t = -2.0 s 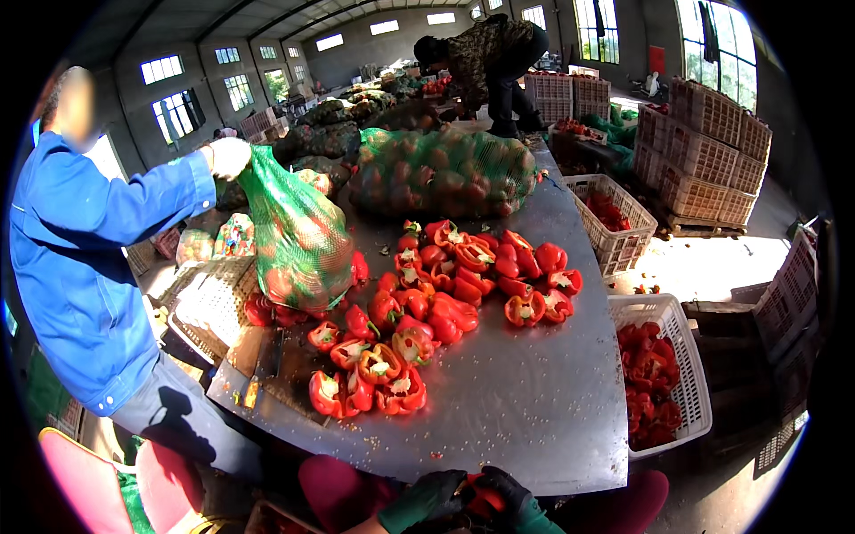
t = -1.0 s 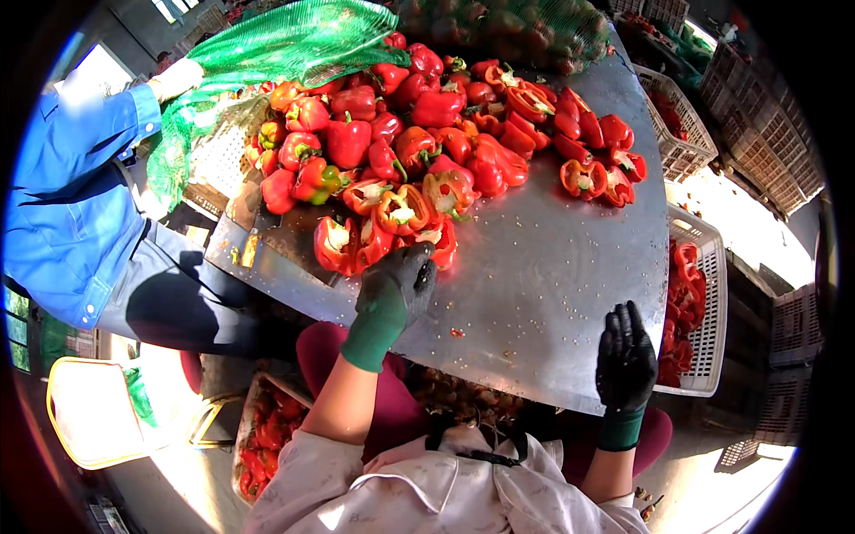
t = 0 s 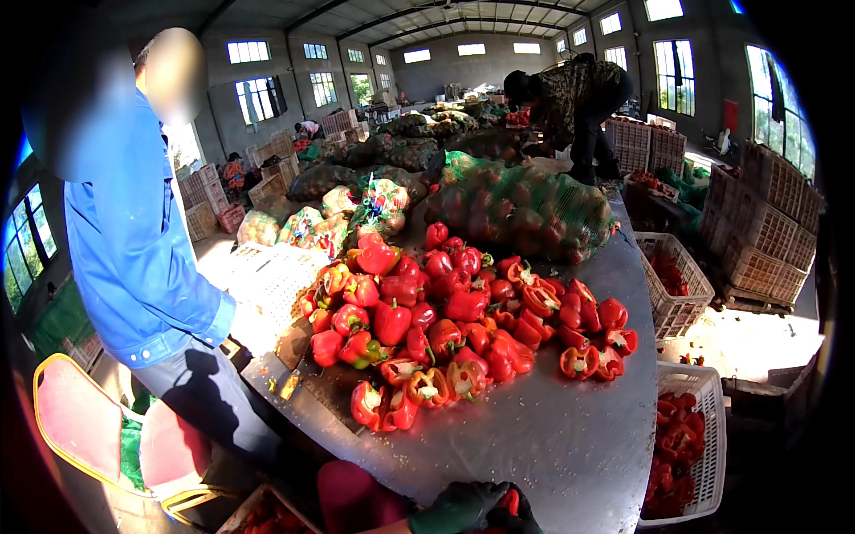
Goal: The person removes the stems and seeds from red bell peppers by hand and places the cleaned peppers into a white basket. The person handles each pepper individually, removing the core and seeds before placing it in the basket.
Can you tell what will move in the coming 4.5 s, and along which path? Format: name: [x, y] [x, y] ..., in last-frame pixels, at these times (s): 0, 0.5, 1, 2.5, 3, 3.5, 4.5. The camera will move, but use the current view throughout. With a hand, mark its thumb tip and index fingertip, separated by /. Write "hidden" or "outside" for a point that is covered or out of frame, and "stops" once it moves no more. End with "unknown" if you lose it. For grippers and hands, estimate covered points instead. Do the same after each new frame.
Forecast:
red pepper half: [510, 502] [506, 504] [491, 516] [499, 511] [665, 434] hidden hidden
red pepper half with yellow patch: [466, 378] [466, 378] [466, 378] [466, 378] [466, 378] [468, 368] [485, 485]
left hand: [494, 510]/[501, 493] [496, 498]/[493, 491] [476, 503]/[475, 494] [490, 512]/[498, 502] [478, 456]/[480, 436] [480, 395]/[471, 367] [489, 490]/[491, 483]
right hand: [503, 518]/[502, 496] [496, 514]/[502, 489] [494, 520]/[502, 499] [503, 521]/[515, 500] [659, 486]/[656, 460] [561, 504]/[557, 490] [480, 502]/[492, 458]

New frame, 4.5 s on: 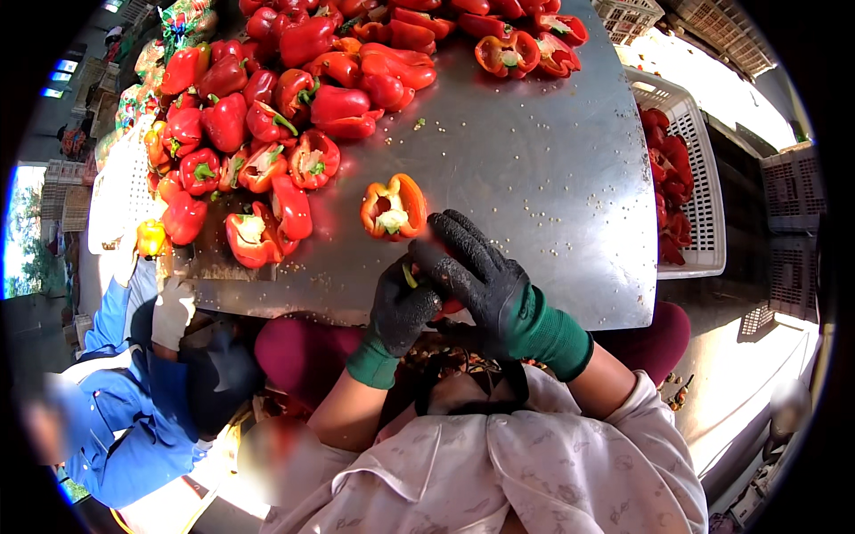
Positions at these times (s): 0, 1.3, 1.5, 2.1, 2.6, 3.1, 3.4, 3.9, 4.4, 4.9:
orange-red pepper half: [394, 208] [394, 208] [394, 208] [446, 282] [479, 323] [495, 309] [578, 302] [556, 263] [406, 347] [256, 483]
red pepper half with yellow patch: [438, 290] [512, 298] [513, 280] [489, 189] [489, 189] [489, 189] [500, 187] [530, 303] [411, 363] [265, 485]
left hand: [450, 287]/[449, 271] [423, 378]/[430, 343] [410, 293]/[403, 248] [443, 290]/[447, 270] [462, 325]/[455, 296] [419, 335]/[412, 305] [492, 226]/[495, 170] [505, 292]/[517, 250] [412, 363]/[411, 314] [268, 482]/[255, 480]
right hand: [445, 309]/[429, 241] [512, 299]/[483, 254] [540, 274]/[506, 236] [490, 311]/[518, 227] [456, 349]/[466, 280] [500, 310]/[491, 274] [582, 305]/[572, 261] [578, 280]/[540, 252] [417, 364]/[406, 288] [473, 227]/[420, 210]

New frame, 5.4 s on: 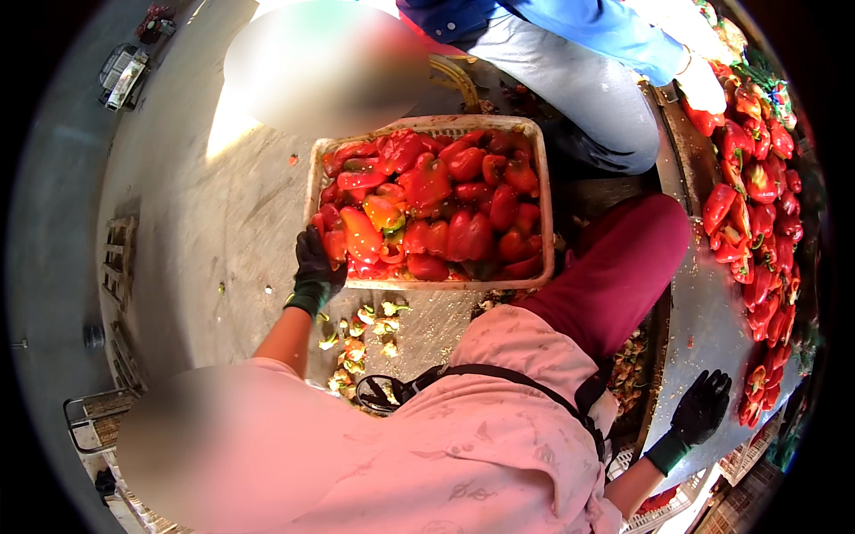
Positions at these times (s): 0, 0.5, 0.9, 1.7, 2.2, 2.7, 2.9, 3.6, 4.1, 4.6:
worn white crate of pepper pieces: [427, 204] [439, 206] [430, 198] [567, 180] stops
red pepper half: [735, 224] [735, 224] [735, 224] [697, 257] [704, 382] [691, 393] [693, 397] [698, 396] [698, 407] [700, 397]
red pepper half: [717, 208] [717, 208] [717, 208] [693, 198] [670, 355] [670, 355] [670, 355] [670, 355] [670, 355] [662, 367]
left hand: [346, 255]/[316, 222] [359, 228]/[331, 212] [364, 189]/[340, 169] [698, 256]/[716, 244] [695, 373]/[706, 362] [692, 373]/[697, 366] [692, 378]/[697, 366] [723, 343]/[720, 341] [717, 327]/[715, 317] [672, 360]/[701, 350]
right hand: [725, 403]/[729, 378] [700, 423]/[707, 399] [679, 425]/[686, 401] [680, 386]/[684, 363] [695, 376]/[712, 383] [690, 393]/[699, 385] [696, 399]/[705, 383] [692, 397]/[701, 384] [689, 408]/[694, 401] [697, 403]/[700, 392]

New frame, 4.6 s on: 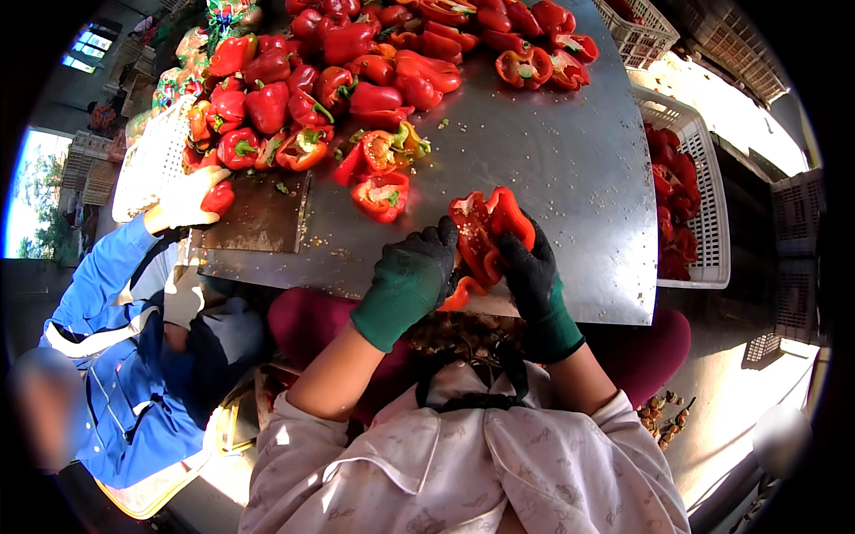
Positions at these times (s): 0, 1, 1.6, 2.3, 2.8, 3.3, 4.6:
red pepper half: [508, 220] [496, 221] [510, 197] [472, 195] [670, 158] hidden hidden
red pepper half: [457, 287] [486, 281] [517, 220] [493, 209] [670, 173] hidden hidden
pale pepper core with stem: [443, 262] [450, 262] [451, 333] hidden hidden hidden hidden
red pepper half: [381, 196] [381, 196] [381, 196] [381, 196] [383, 198] [454, 284] [434, 263]
left hand: [451, 271]/[444, 223] [452, 270]/[461, 238] [439, 340]/[435, 297] [439, 312]/[440, 290] [399, 228]/[386, 203] [458, 280]/[465, 257] [390, 232]/[387, 208]
right hand: [507, 239]/[506, 212] [507, 259]/[521, 195] [524, 221]/[514, 176] [491, 215]/[462, 206] [678, 187]/[710, 161] [451, 311]/[452, 247] [427, 266]/[422, 226]

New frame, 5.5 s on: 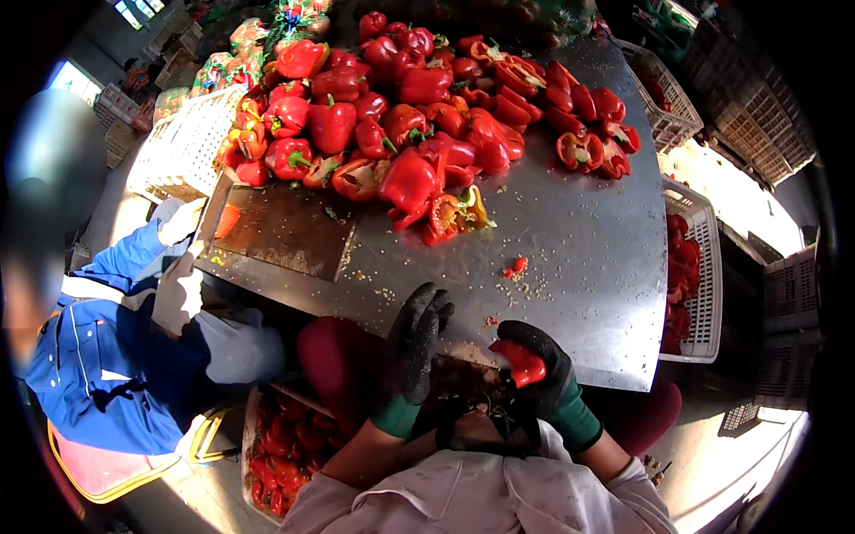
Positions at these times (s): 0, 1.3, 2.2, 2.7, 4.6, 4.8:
split yellow-green and red pepper: [452, 215] [479, 245] [528, 313] [500, 325] [323, 359] [247, 419]
split red pepper: [410, 183] [410, 183] [521, 232] [485, 256] hidden hidden
left hand: [436, 312]/[436, 285] [476, 296]/[485, 271] [458, 282]/[438, 234] [509, 266]/[507, 248] [324, 366]/[319, 350] [252, 423]/[238, 414]
right hand: [507, 374]/[515, 328] [494, 305]/[499, 257] [548, 288]/[526, 267] [511, 279]/[508, 241] [530, 272]/[519, 243] [561, 284]/[551, 267]

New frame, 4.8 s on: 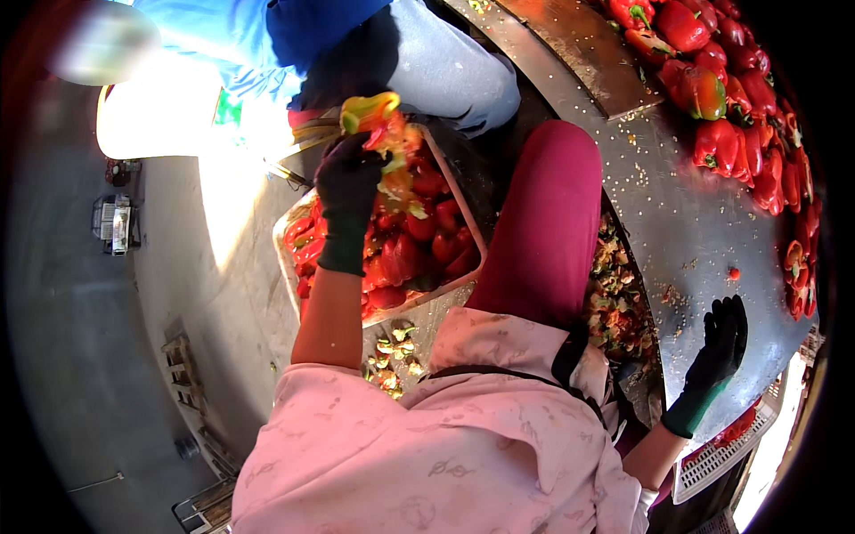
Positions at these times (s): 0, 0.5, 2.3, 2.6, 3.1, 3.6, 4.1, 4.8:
green and red pepper half: [707, 92] [707, 92] [688, 190] [700, 224] [696, 218] stops
orange-green pepper half: [697, 85] [697, 85] [746, 350] [749, 369] [710, 346] [719, 337] [722, 358] [738, 339]
left hand: [381, 157]/[370, 137] [428, 166]/[417, 145] [694, 211]/[702, 184] [700, 261]/[732, 221] [642, 325]/[690, 300] [674, 295]/[682, 286] [689, 315]/[692, 305] [680, 233]/[706, 193]
right hand: [735, 320]/[737, 300] [763, 328]/[771, 318] [734, 343]/[735, 295] [741, 365]/[737, 310] [681, 326]/[691, 298] [700, 332]/[694, 291] [686, 350]/[703, 320] [710, 322]/[720, 309]

